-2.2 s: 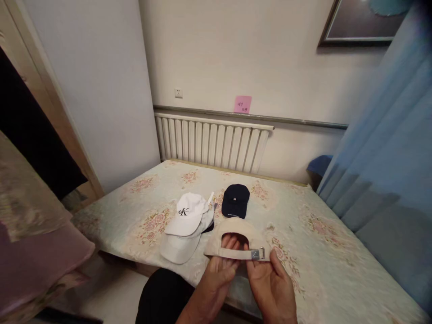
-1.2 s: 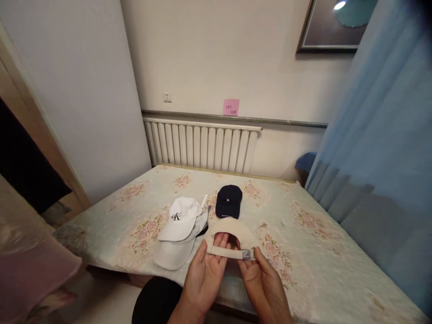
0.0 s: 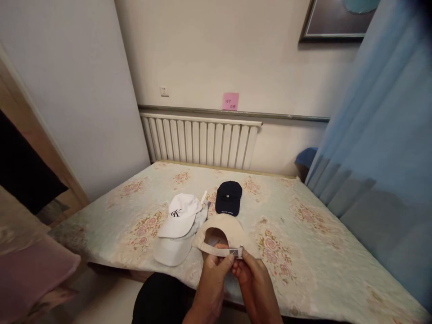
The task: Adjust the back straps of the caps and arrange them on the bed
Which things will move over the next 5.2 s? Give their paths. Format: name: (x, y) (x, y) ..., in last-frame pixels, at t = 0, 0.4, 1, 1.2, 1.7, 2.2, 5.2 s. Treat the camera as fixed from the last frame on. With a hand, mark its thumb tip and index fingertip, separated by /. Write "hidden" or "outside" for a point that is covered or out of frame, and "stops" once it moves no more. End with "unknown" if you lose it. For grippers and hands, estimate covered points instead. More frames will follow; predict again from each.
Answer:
beige baseball cap: (224, 231) (226, 235) (225, 233) (225, 231) (239, 239) (245, 230) (255, 196)
left hand: (233, 254)/(233, 253) (237, 258)/(235, 256) (237, 253)/(237, 255) (232, 238)/(237, 249) (230, 212)/(232, 212) (233, 216)/(238, 213) unknown
right hand: (243, 250)/(238, 255) (243, 252)/(240, 254) (239, 252)/(232, 254) (235, 256)/(230, 258) (244, 279)/(243, 285) (254, 271)/(249, 269) (257, 207)/(260, 204)

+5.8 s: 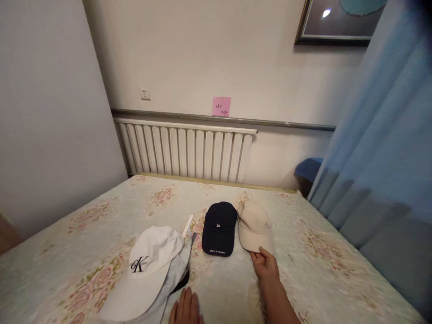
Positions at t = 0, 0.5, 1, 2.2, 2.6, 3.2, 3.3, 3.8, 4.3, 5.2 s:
white cap with black CK logo: (146, 265) (146, 265) (146, 265) (146, 265) (146, 265) (146, 265) (146, 265) (146, 265) (150, 257) (124, 231)
right hand: (259, 247)/(262, 241) (258, 250)/(262, 244) (259, 252)/(262, 246) (257, 255)/(261, 252) unknown

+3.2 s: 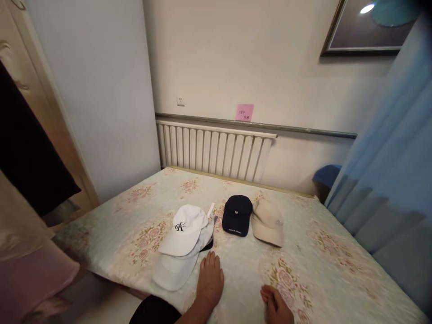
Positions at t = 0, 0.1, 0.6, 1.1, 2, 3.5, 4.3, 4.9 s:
white cap with black CK logo: (184, 229) (184, 229) (184, 229) (186, 224) (172, 201) (243, 294) (244, 296) (247, 301)
left hand: (218, 269)/(219, 257) (217, 272)/(219, 258) (201, 271)/(205, 257) (188, 248)/(186, 234) (161, 227)/(164, 216) (227, 319)/(226, 296) (219, 301)/(221, 302) (226, 283)/(222, 263)
right hand: (264, 296)/(265, 288) (263, 306)/(264, 294) (263, 310)/(263, 298) (264, 308)/(257, 299) (263, 309)/(257, 298) (273, 294)/(267, 299) (267, 296)/(265, 294) (269, 302)/(266, 302)

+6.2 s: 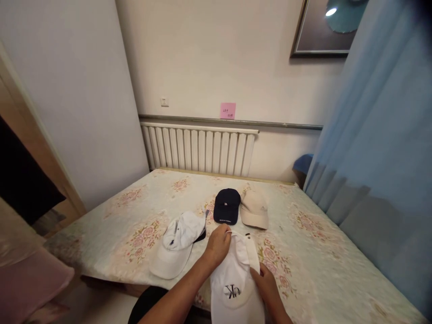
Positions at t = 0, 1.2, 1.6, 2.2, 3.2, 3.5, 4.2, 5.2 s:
white cap with black CK logo: (236, 277) (247, 273) (238, 287) (237, 289) (232, 298) (232, 299) (231, 300) (234, 304)
left hand: (228, 233)/(231, 237) (219, 237)/(224, 234) (216, 244)/(221, 240) (227, 253)/(228, 254) (227, 262)/(226, 255) (227, 264)/(226, 255) (227, 261)/(227, 256) (229, 264)/(231, 258)
right hand: (252, 268)/(250, 266) (263, 245)/(251, 241) (251, 254)/(242, 251) (247, 259)/(238, 257) (234, 261)/(227, 260) stops

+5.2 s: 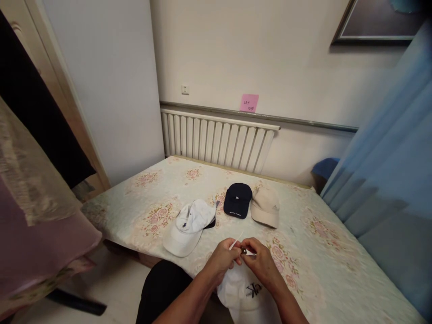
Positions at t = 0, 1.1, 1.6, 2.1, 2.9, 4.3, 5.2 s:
white cap with black CK logo: (243, 289) (243, 293) (242, 293) (240, 289) (256, 239) (235, 256) (233, 272)
left hand: (241, 252)/(242, 248) (240, 250)/(241, 245) (240, 252)/(241, 248) (246, 245)/(244, 246) (224, 213)/(228, 223) (230, 229)/(239, 244) (229, 246)/(230, 251)
right hand: (245, 253)/(241, 248) (244, 251)/(239, 250) (245, 254)/(242, 256) (250, 252)/(248, 246) (264, 225)/(263, 219) (247, 239)/(247, 234) (239, 240)/(240, 236)

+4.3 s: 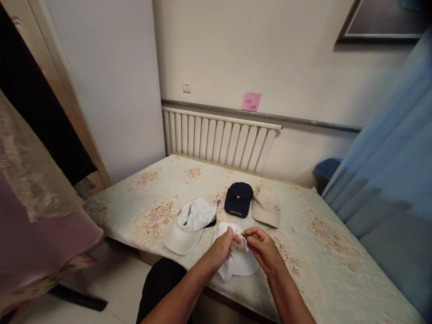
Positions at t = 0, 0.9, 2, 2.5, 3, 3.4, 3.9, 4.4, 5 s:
white cap with black CK logo: (236, 256) (235, 271) (234, 273) (235, 272) (234, 267) (234, 266) (240, 268) (235, 262) (236, 257)
left hand: (232, 229)/(241, 243) (231, 245)/(231, 251) (231, 245)/(232, 251) (232, 248)/(231, 241) (233, 250)/(231, 249) (231, 252)/(231, 250) (232, 254)/(231, 252) (230, 254)/(228, 253) (230, 256)/(233, 255)
right hand: (248, 238)/(249, 234) (240, 239)/(242, 235) (237, 243)/(238, 237) (234, 246)/(234, 240) (234, 245)/(234, 241) (236, 243)/(237, 240) (243, 239)/(245, 236) (239, 249)/(238, 255) (234, 253)/(231, 256)

